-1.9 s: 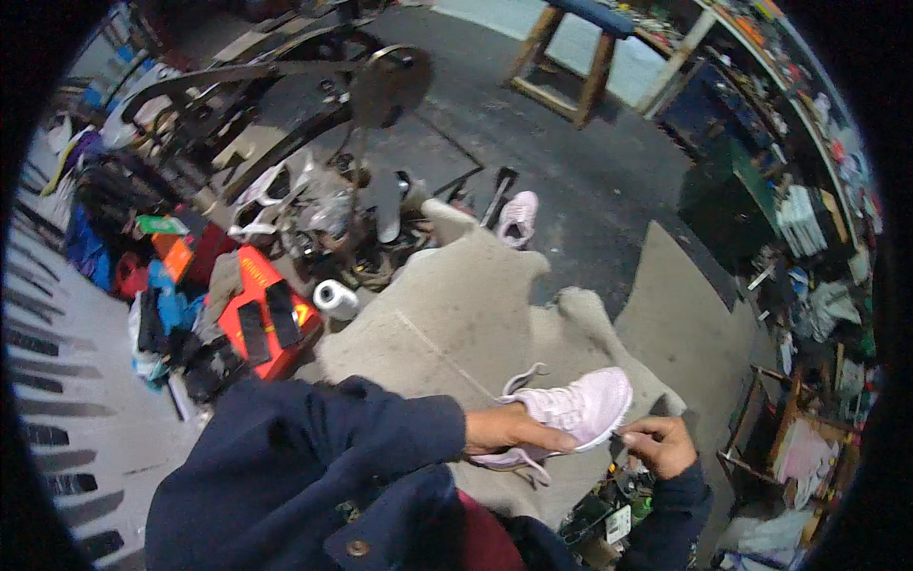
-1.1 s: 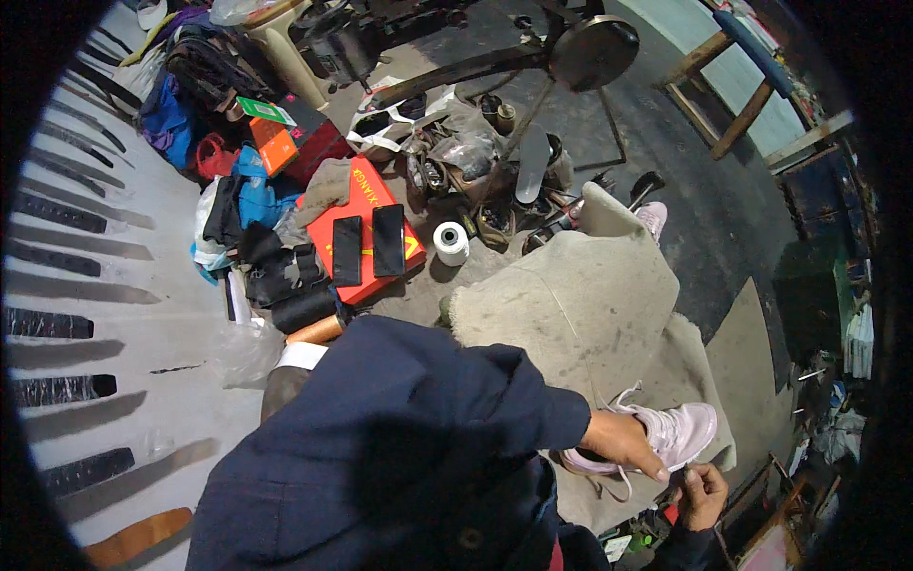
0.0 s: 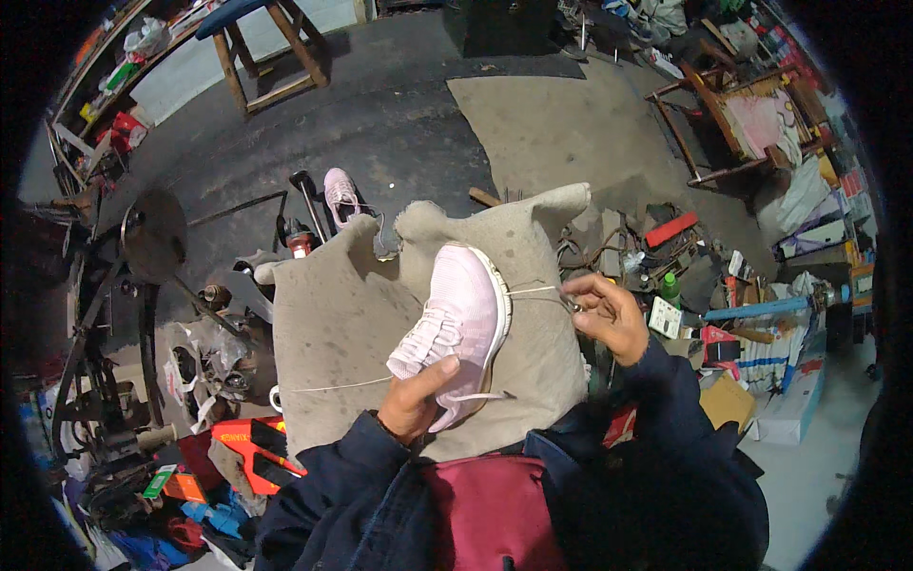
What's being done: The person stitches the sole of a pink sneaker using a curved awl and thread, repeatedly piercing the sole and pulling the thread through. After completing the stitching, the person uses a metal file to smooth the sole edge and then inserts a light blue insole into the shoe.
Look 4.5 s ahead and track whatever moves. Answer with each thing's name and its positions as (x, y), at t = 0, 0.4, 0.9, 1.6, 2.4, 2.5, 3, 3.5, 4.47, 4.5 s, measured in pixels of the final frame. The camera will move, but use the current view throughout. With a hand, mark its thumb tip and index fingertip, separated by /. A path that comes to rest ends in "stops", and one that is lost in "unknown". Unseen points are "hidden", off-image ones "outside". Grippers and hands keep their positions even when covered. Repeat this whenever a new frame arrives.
pink sneaker: (456, 324) (454, 327) (449, 335) (460, 339) (469, 337) (467, 338) (465, 334) (467, 351) (453, 340) (453, 341)
metal stitching awl: (569, 304) (673, 268) (522, 278) (564, 308) (559, 317) (604, 286) (566, 306) (543, 287) (537, 302) (538, 303)
white stitching thread: (534, 290) (564, 289) (508, 295) (533, 298) (518, 288) (509, 277) (516, 277) (513, 275) (514, 268) (517, 268)
left hand: (452, 362)/(460, 317) (444, 363)/(452, 324) (411, 412)/(410, 400) (345, 360)/(353, 323) (478, 255)/(468, 252) (477, 253)/(469, 254) (472, 241)/(472, 246) (491, 280)/(482, 253) (363, 423)/(368, 421) (353, 416)/(365, 422)
right hand: (572, 318)/(562, 277) (673, 255)/(662, 286) (485, 318)/(522, 289) (544, 318)/(547, 309) (536, 323)/(525, 318) (580, 289)/(560, 293) (540, 304)/(547, 302) (520, 291)/(516, 306) (514, 310)/(511, 319) (514, 309)/(512, 319)

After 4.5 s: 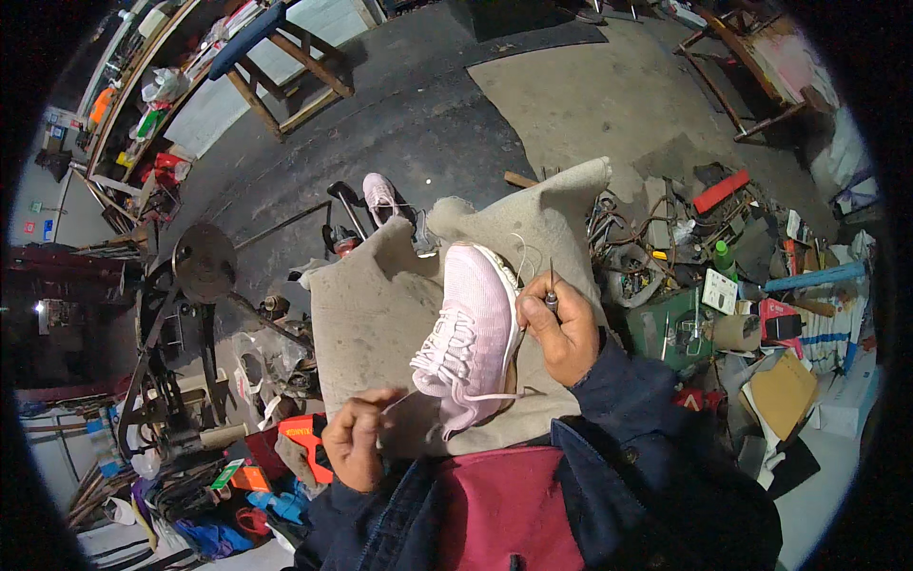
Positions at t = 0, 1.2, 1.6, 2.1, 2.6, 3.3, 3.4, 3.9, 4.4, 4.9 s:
metal stitching awl: (552, 291) (545, 306) (540, 322) (552, 299) (592, 278) (528, 313) (527, 312) (528, 315) (533, 314) (534, 302)
white stitching thread: (524, 257) (422, 406) (373, 406) (394, 359) (537, 290) (530, 283) stops
left hand: (369, 409)/(385, 414) (315, 423)/(349, 433) (361, 420)/(379, 437) (299, 369)/(266, 339) (505, 324)/(474, 221) (484, 307)/(455, 222) (485, 308)/(456, 223) (484, 309)/(458, 220) (491, 312)/(461, 222) (501, 313)/(472, 224)
right hand: (525, 300)/(527, 310) (525, 305)/(528, 313) (519, 317)/(523, 323) (527, 308)/(523, 311) (564, 281)/(564, 283) (544, 327)/(520, 291) (542, 326)/(518, 289) (542, 323)/(517, 295) (546, 323)/(518, 294) (542, 304)/(517, 291)

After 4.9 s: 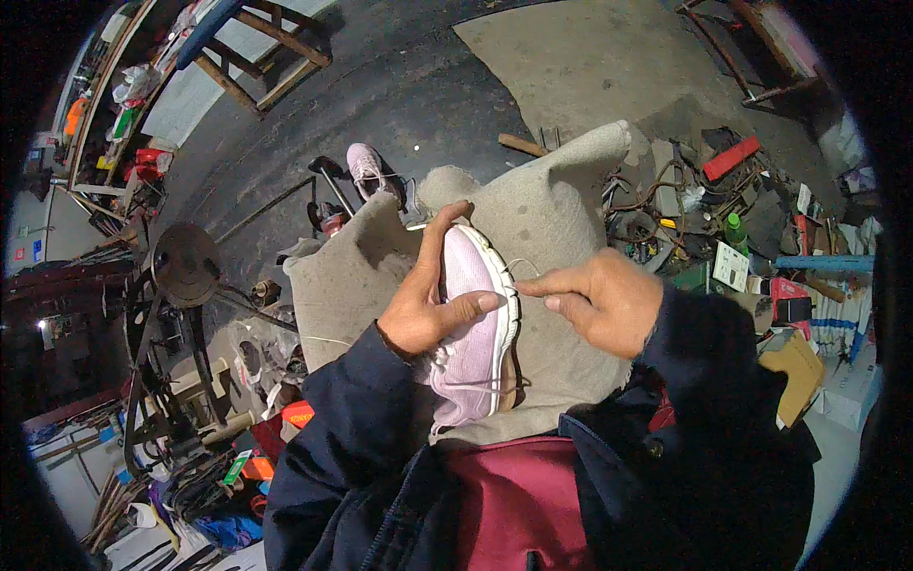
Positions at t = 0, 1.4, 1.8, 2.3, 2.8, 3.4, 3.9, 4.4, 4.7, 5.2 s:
pink sneaker: (475, 328) (484, 323) (491, 308) (492, 335) (506, 329) (499, 320) (458, 334) (472, 324) (451, 347) (475, 320)
metal stitching awl: (536, 293) (565, 296) (572, 292) (568, 322) (582, 317) (580, 297) (580, 267) (581, 266) (577, 264) (571, 266)
white stitching thread: (525, 264) (525, 264) (366, 348) (357, 354) (372, 344) (368, 333) (348, 344) (343, 343) (337, 368) (369, 353)
left hand: (499, 306)/(463, 203) (481, 432)/(481, 376) (526, 398)/(526, 340) (506, 425)/(523, 374) (511, 399)/(535, 359) (518, 389)/(534, 341) (449, 401)/(447, 382) (419, 372)/(413, 371) (402, 394)/(419, 396) (498, 372)/(496, 315)
right hand: (546, 296)/(516, 280) (578, 304)/(554, 294) (579, 299)/(557, 288) (585, 332)/(563, 318) (586, 325)/(569, 312) (567, 308)/(565, 304) (571, 281)/(566, 272) (569, 276)/(566, 267) stops

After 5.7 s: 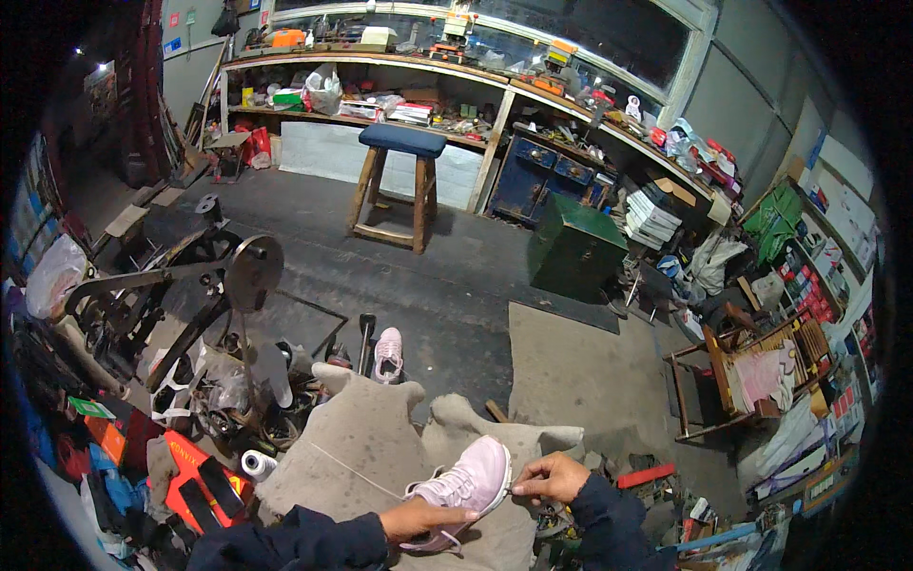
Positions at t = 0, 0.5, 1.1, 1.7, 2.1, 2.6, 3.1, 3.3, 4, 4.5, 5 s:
pink sneaker: (464, 488) (455, 486) (456, 488) (454, 489) (453, 488) (446, 490) (454, 492) (455, 492) (461, 496) (456, 497) (456, 516)
metal stitching awl: (519, 487) (514, 486) (515, 490) (537, 508) (598, 494) (508, 480) (514, 486) (525, 496) (515, 502) (521, 512) (526, 506)
white stitching thread: (354, 470) (351, 470) (352, 471) (351, 473) (528, 494) (341, 490) (373, 493) (378, 479) (496, 494) (506, 492) (514, 497)
left hand: (471, 517)/(479, 501) (474, 512)/(479, 496) (464, 512)/(469, 496) (454, 512)/(457, 486) (444, 512)/(454, 488) (385, 524)/(389, 517) (262, 457)/(262, 436) (396, 476)/(397, 424) (480, 490)/(497, 429) (472, 489)/(489, 458) (483, 490)/(500, 485)
right hand: (513, 490)/(515, 493) (506, 488)/(506, 489) (485, 501)/(511, 491) (545, 512)/(536, 485) (603, 490)/(591, 507) (467, 493)/(503, 487) (485, 492)/(500, 481) (507, 500)/(494, 497) (511, 500)/(495, 518) (532, 496)/(523, 489) (527, 507)/(520, 496)

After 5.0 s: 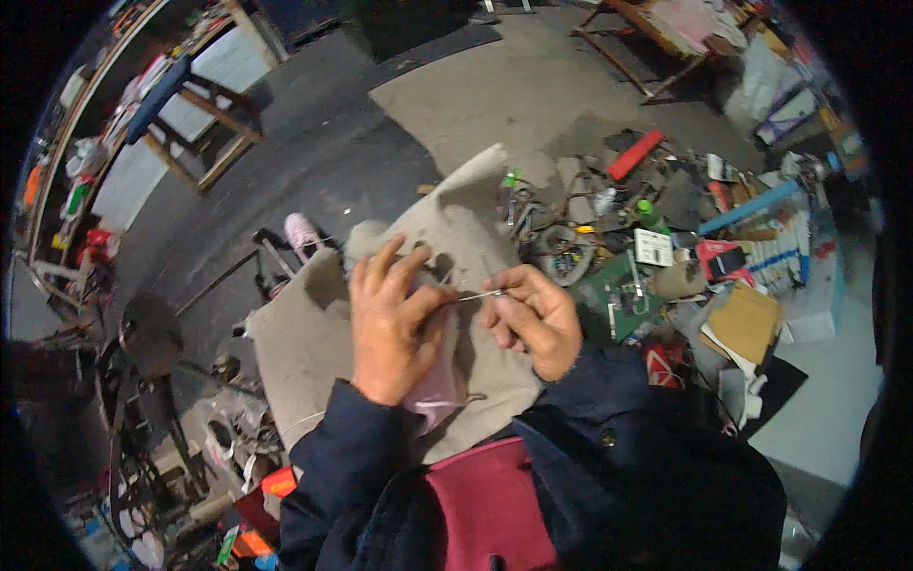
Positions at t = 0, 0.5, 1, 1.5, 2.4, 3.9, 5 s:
pink sneaker: (439, 364) (440, 362) (429, 352) stops
metal stitching awl: (502, 297) (500, 287) (507, 309) (492, 314) (485, 326) (486, 288) (478, 291)
white stitching thread: (479, 295) (466, 294) (475, 302) (470, 304) (451, 280) (431, 270) (442, 290)
left hand: (442, 313)/(451, 295) (431, 305)/(437, 295) (403, 305)/(425, 264) (441, 308)/(446, 281) (421, 295)/(415, 284) (410, 284)/(406, 276) (431, 290)/(415, 260)
right hand: (501, 300)/(486, 288) (498, 286)/(487, 285) (500, 288)/(495, 305) (491, 320)/(476, 327) (496, 335)/(490, 324) (458, 297)/(462, 296) (454, 304)/(455, 309)

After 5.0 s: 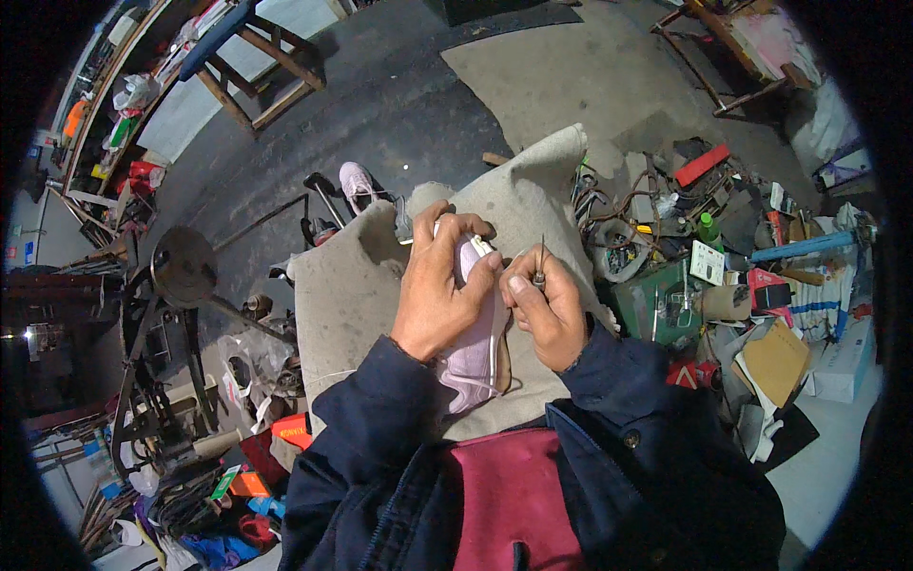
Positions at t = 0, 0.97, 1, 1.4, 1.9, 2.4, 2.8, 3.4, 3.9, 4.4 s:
pink sneaker: (476, 328) (463, 319) (462, 320) (461, 321) (462, 321) (455, 332) (461, 326) (464, 326) stops
metal stitching awl: (539, 271) (534, 293) (534, 294) (535, 293) (536, 296) (531, 294) (557, 271) (545, 300) (523, 314) (529, 303)
white stitching thread: (499, 263) (532, 261) (530, 261) (525, 262) (324, 416) (363, 450) (511, 260) stops
left hand: (491, 262)/(480, 228) (401, 389)/(390, 365) (408, 407)/(400, 389) (335, 401)/(360, 406) (320, 440)/(341, 448) (303, 450)/(321, 448) (354, 351)/(308, 297) (484, 319)/(441, 213) (485, 319)/(444, 216) (488, 308)/(454, 214)
right hand: (513, 281)/(513, 286) (512, 301)/(511, 283) (512, 302)/(510, 284) (513, 301)/(514, 298) (515, 299)/(513, 298) (508, 301)/(507, 297) (525, 272)/(526, 282) (557, 310)/(536, 273) (537, 326)/(512, 292) (535, 306)/(502, 286)

